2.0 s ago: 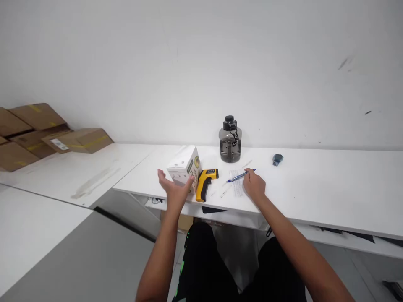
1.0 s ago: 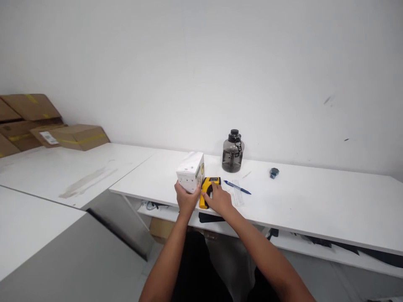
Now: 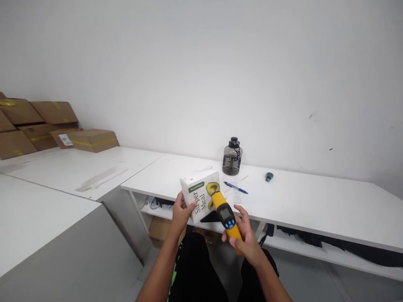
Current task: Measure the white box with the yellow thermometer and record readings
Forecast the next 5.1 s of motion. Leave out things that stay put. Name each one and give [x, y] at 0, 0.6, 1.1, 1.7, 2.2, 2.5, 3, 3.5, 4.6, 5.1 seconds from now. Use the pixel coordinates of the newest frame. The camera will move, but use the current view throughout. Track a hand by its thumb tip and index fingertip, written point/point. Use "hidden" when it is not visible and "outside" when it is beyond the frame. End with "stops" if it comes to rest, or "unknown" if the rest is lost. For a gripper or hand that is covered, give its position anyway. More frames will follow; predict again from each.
white Super Meal box: [201, 195] [216, 219] [214, 224] [208, 176] [207, 175] [207, 175] [207, 175] [207, 176] [195, 171] [194, 172]
yellow infrared thermometer: [227, 218] [248, 248] [246, 251] [264, 223] [265, 215] [260, 217] [260, 216] [245, 211] [214, 188] [214, 188]
printed sheet of paper: [246, 197] [246, 197] [246, 197] [246, 197] [246, 197] [246, 197] [246, 197] [246, 197] [246, 197] [252, 207]
left hand: [195, 199]/[189, 190] [201, 227]/[199, 205] [198, 229]/[198, 208] [208, 182]/[197, 176] [210, 189]/[195, 179] [209, 189]/[195, 181] [209, 190]/[195, 182] [210, 191]/[196, 183] [200, 184]/[185, 180] [224, 200]/[216, 186]
right hand: [231, 232]/[234, 203] [262, 277]/[262, 223] [263, 275]/[259, 222] [264, 235]/[273, 214] [263, 224]/[273, 210] [257, 224]/[268, 211] [257, 221]/[267, 211] [244, 218]/[249, 206] [238, 187]/[238, 184] [246, 196]/[246, 198]

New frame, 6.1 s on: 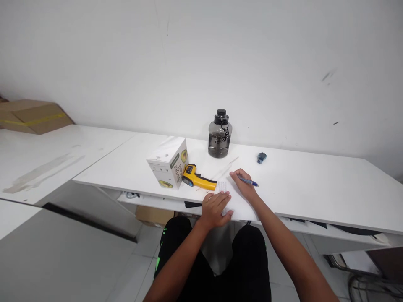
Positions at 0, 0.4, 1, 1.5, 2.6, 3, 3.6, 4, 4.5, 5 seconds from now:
blue pen: [247, 180] [245, 178] [242, 179] [243, 178] [242, 178] [243, 178] [244, 178] [236, 179] [227, 173] [226, 174]
printed sheet of paper: [237, 203] [237, 205] [234, 204] [235, 211] stops
left hand: [231, 211]/[232, 196] [229, 202]/[231, 196] [230, 202]/[227, 188] [230, 202]/[227, 188] [230, 202]/[227, 188] [231, 202]/[228, 188] [230, 202]/[227, 188] [230, 202]/[227, 188] [230, 202]/[227, 189] [195, 186]/[174, 175]
right hand: [232, 172]/[232, 178] [230, 174]/[232, 182] [230, 175]/[231, 183] [231, 174]/[233, 183] [231, 175]/[235, 183] [232, 174]/[236, 183] [234, 170]/[232, 177] [230, 174]/[230, 171] [239, 171]/[238, 169] [237, 171]/[236, 169]

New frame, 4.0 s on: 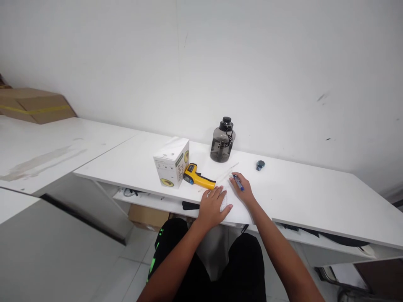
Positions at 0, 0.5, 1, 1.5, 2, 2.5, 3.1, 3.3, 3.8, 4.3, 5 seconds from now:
white Super Meal box: [172, 162] [172, 162] [172, 162] [174, 159] [172, 159] [182, 171] [196, 233] [193, 238] [188, 252] [188, 235] [170, 173]
yellow infrared thermometer: [198, 178] [198, 178] [198, 178] [198, 178] [195, 175] [218, 167] [237, 258] [238, 266] [238, 288] [236, 275] [246, 237]
blue pen: [238, 182] [229, 176] stops
left hand: [230, 205]/[227, 192] [230, 205]/[227, 192] [199, 187]/[181, 174] [180, 173]/[162, 166] [177, 175]/[159, 168] [171, 177]/[164, 167] [180, 246]/[176, 219] [174, 253]/[173, 222] [166, 273]/[166, 230] [173, 256]/[165, 221] [175, 184]/[157, 174]
right hand: [232, 178]/[231, 175] [239, 176]/[238, 174] [238, 176]/[236, 174] [218, 168]/[213, 166] [196, 184]/[200, 174] [211, 183]/[213, 175] [242, 300]/[231, 265] outside/[229, 270] outside/[224, 275] outside/[226, 260] [238, 252]/[239, 229]

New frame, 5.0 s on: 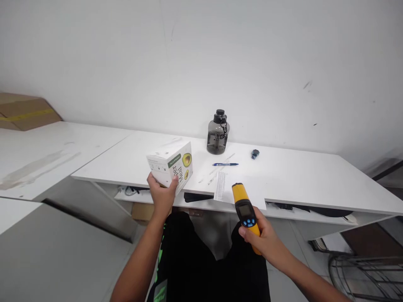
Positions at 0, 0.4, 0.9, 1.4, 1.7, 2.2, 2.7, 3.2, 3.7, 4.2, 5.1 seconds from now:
white Super Meal box: [171, 166] [174, 153] stops
yellow infrared thermometer: [246, 214] [240, 210] [205, 190] [199, 173] stops
blue pen: [225, 164] [225, 164] [225, 164] [225, 161] [231, 169] [242, 168] [239, 168] [239, 167] [239, 167] [239, 167] [233, 172]
left hand: [176, 176]/[157, 169] [181, 168]/[159, 160] [202, 189]/[204, 186] [196, 164]/[188, 160] [195, 165]/[186, 160] [195, 166]/[191, 161] [195, 166]/[189, 162] [195, 166]/[190, 163] [196, 167]/[191, 164] [195, 167]/[191, 164] [201, 170]/[192, 164]
right hand: [240, 226]/[239, 209] [236, 222]/[237, 203] [221, 187]/[214, 182] [233, 164]/[231, 164] [231, 164]/[233, 164] [228, 165]/[232, 172] [227, 167]/[232, 173] [227, 167]/[233, 173] [227, 168]/[233, 173] [227, 168]/[233, 173] [229, 166]/[227, 165]

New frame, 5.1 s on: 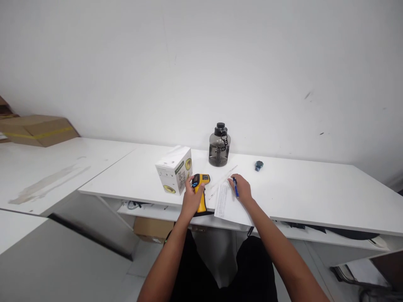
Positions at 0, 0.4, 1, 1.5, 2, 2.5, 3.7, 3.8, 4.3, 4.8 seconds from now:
white Super Meal box: [174, 169] [174, 169] [174, 169] [190, 195] [206, 231] [190, 196] [171, 165] stops
yellow infrared thermometer: [200, 188] [200, 187] [232, 214] [244, 234] [252, 271] [258, 230] [271, 185] stops
blue pen: [236, 186] [224, 183] [227, 189] [227, 189] [227, 189] [227, 189] [221, 176] [232, 178] [241, 178] [241, 176]
left hand: [202, 184]/[194, 177] [202, 184]/[191, 177] [191, 193]/[165, 178] [186, 201]/[175, 193] [203, 255]/[181, 213] [190, 219]/[157, 201] [223, 206]/[225, 198] [223, 196]/[222, 196] [231, 179]/[231, 172] [230, 180]/[231, 173]
right hand: [231, 179]/[230, 178] [233, 180]/[231, 171] [224, 224]/[225, 213] [233, 250]/[239, 247] [250, 296]/[244, 279] [252, 256]/[251, 221] [225, 180]/[224, 178] [225, 178]/[227, 176] [234, 169]/[236, 169] [228, 176]/[233, 185]

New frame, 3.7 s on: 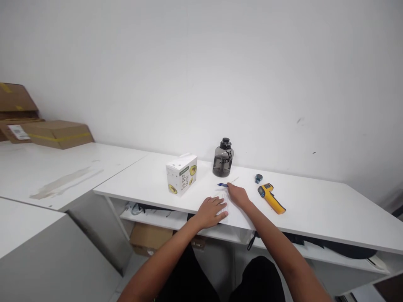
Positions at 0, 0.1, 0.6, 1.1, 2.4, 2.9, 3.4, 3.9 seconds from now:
blue pen: [224, 185] [234, 187] [242, 188] stops
left hand: [227, 212]/[228, 206] [226, 203]/[225, 205] [233, 189]/[233, 183] stops
right hand: [228, 190]/[227, 187] [228, 187]/[230, 186] [236, 180]/[238, 180] [231, 186]/[235, 194] [231, 187]/[232, 195] [231, 186]/[231, 194] [231, 186]/[233, 194] [235, 183]/[234, 191]

